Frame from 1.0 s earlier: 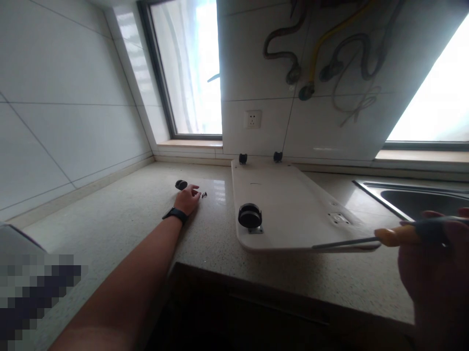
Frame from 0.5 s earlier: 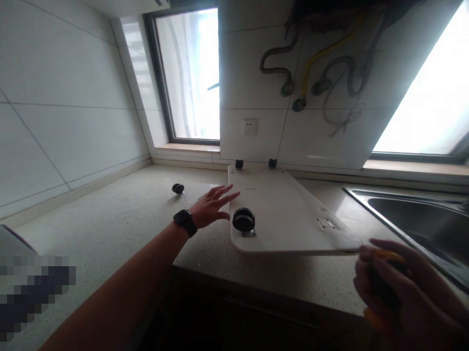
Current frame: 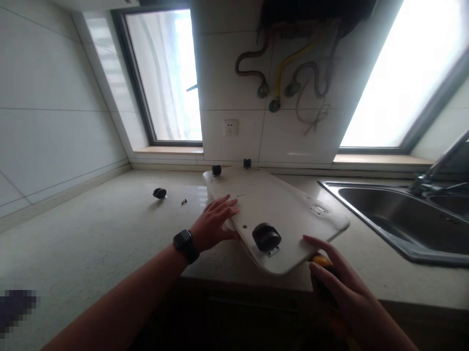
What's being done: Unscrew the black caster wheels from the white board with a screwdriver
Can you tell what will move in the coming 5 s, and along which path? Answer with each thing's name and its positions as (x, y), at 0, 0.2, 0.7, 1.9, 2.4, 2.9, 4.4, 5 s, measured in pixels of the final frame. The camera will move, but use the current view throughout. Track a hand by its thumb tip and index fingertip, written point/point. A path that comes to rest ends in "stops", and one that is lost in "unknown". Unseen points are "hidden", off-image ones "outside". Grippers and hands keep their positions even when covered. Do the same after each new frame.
white board with casters: (271, 214) (271, 216) (268, 215) (280, 213) (284, 213) stops
yellow and black screwdriver: (322, 275) (347, 276) (395, 274) (437, 249) (418, 220) (399, 191) (409, 200) (405, 197)
black caster wheel: (266, 237) (266, 237) (345, 254) (398, 248) (406, 252) stops
left hand: (241, 240)/(240, 214) (263, 253)/(254, 223) (301, 266)/(282, 235) (340, 270)/(309, 245) (354, 240)/(341, 235) (388, 232)/(393, 229) (386, 239)/(387, 244) (386, 238)/(389, 234)
right hand: (310, 257)/(307, 239) (332, 254)/(325, 240) (359, 268)/(346, 239) (418, 257)/(389, 235) unknown

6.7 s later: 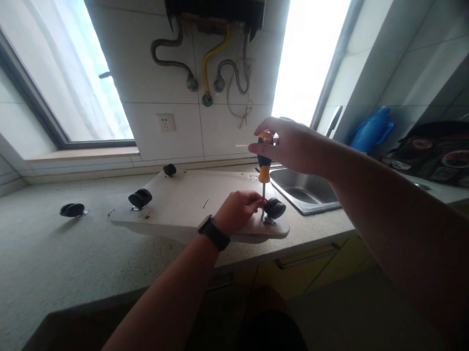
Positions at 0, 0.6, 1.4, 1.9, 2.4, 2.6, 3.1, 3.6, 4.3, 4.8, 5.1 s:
yellow and black screwdriver: (265, 171) (259, 172) (263, 173) (268, 176) (270, 175) (268, 173) (266, 170) (259, 171) (260, 172) (255, 170) (254, 170)
left hand: (266, 202)/(269, 207) (267, 202)/(264, 209) (268, 204)/(268, 209) (270, 207)/(267, 211) (270, 208)/(271, 211) (269, 205)/(268, 208) (268, 203)/(269, 204) (263, 204)/(262, 207) (265, 206)/(266, 206) (263, 204)/(261, 208) (261, 198)/(260, 204)
right hand: (251, 147)/(255, 135) (243, 151)/(250, 138) (253, 154)/(253, 137) (269, 157)/(257, 141) (265, 158)/(263, 141) (268, 156)/(261, 137) (268, 150)/(254, 141) (255, 148)/(253, 132) (260, 154)/(247, 136) (249, 154)/(245, 134) (253, 154)/(243, 133)

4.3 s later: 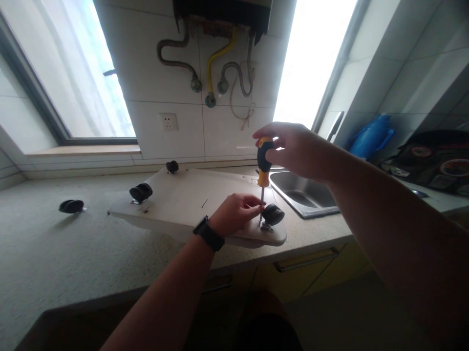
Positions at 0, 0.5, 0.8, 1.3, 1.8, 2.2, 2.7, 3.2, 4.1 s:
yellow and black screwdriver: (264, 175) (259, 172) (258, 172) (261, 171) (258, 173) (255, 172) (257, 170) (255, 169) (250, 170)
left hand: (267, 208)/(268, 208) (265, 206)/(263, 210) (264, 200)/(262, 206) (259, 199)/(262, 197) (257, 209)/(261, 207) (260, 206)/(257, 206) (250, 206)/(259, 204) (257, 200)/(265, 198) (259, 204)/(260, 204)
right hand: (265, 156)/(252, 138) (254, 156)/(250, 136) (257, 156)/(247, 135) (263, 154)/(251, 136) (250, 153)/(250, 141) (246, 152)/(241, 139) (249, 155)/(247, 140) (250, 152)/(242, 141) (240, 154)/(236, 136)

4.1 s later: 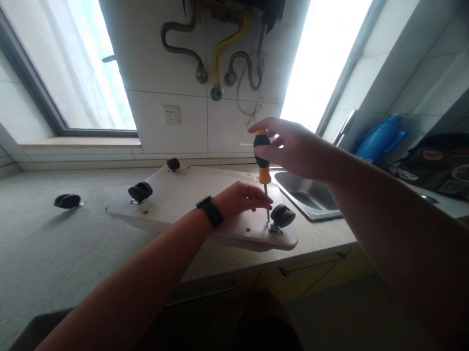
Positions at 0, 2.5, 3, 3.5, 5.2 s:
yellow and black screwdriver: (264, 171) hidden hidden (307, 235) (338, 194)
small screw: (269, 227) (96, 214) (109, 207) (106, 209) hidden
left hand: (271, 208)/(271, 207) (98, 214)/(98, 215) (106, 209)/(105, 211) (100, 203)/(98, 207) (285, 222)/(287, 219)

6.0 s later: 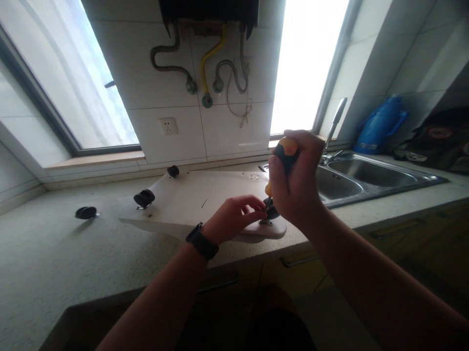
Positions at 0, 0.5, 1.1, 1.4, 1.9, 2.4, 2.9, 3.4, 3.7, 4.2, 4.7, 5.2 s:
yellow and black screwdriver: (276, 178) (269, 178) (268, 178) (268, 178) (269, 178) (268, 177) (269, 178) (269, 176) (267, 177) (271, 176) (269, 177) (265, 174)
left hand: (267, 217)/(267, 214) (266, 214)/(267, 210) (266, 209)/(267, 210) (267, 210)/(265, 209) (269, 210)/(265, 208) (270, 203)/(274, 203) (272, 204)/(269, 204) (275, 203)/(264, 203) (272, 200)/(276, 195) (282, 201)/(265, 201) (277, 202)/(273, 199) (272, 203)/(270, 194)
right hand: (275, 163)/(281, 138) (265, 161)/(272, 137) (261, 159)/(272, 140) (268, 158)/(269, 139) (256, 156)/(269, 144) (263, 153)/(265, 145) (264, 156)/(259, 141) (262, 162)/(265, 138) (265, 157)/(260, 139) (257, 154)/(269, 139) (261, 150)/(255, 138) (264, 154)/(257, 133)

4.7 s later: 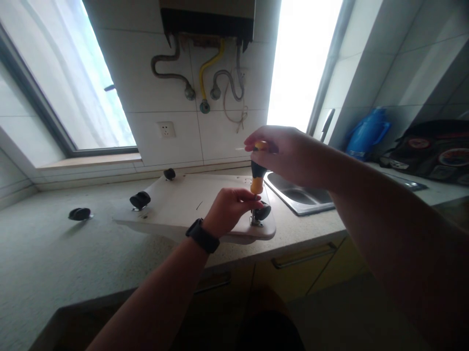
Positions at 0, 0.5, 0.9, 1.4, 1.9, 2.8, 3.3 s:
left hand: (265, 205)/(262, 201) (261, 205)/(259, 197) (262, 207)/(259, 205) (262, 208)/(262, 200) (268, 207)/(254, 206) (264, 209)/(254, 209) (259, 209)/(260, 204)
right hand: (250, 158)/(246, 146) (253, 161)/(247, 141) (244, 157)/(241, 143) (252, 160)/(248, 140) (245, 167)/(245, 145) (241, 166)/(244, 149) (254, 171)/(240, 142)

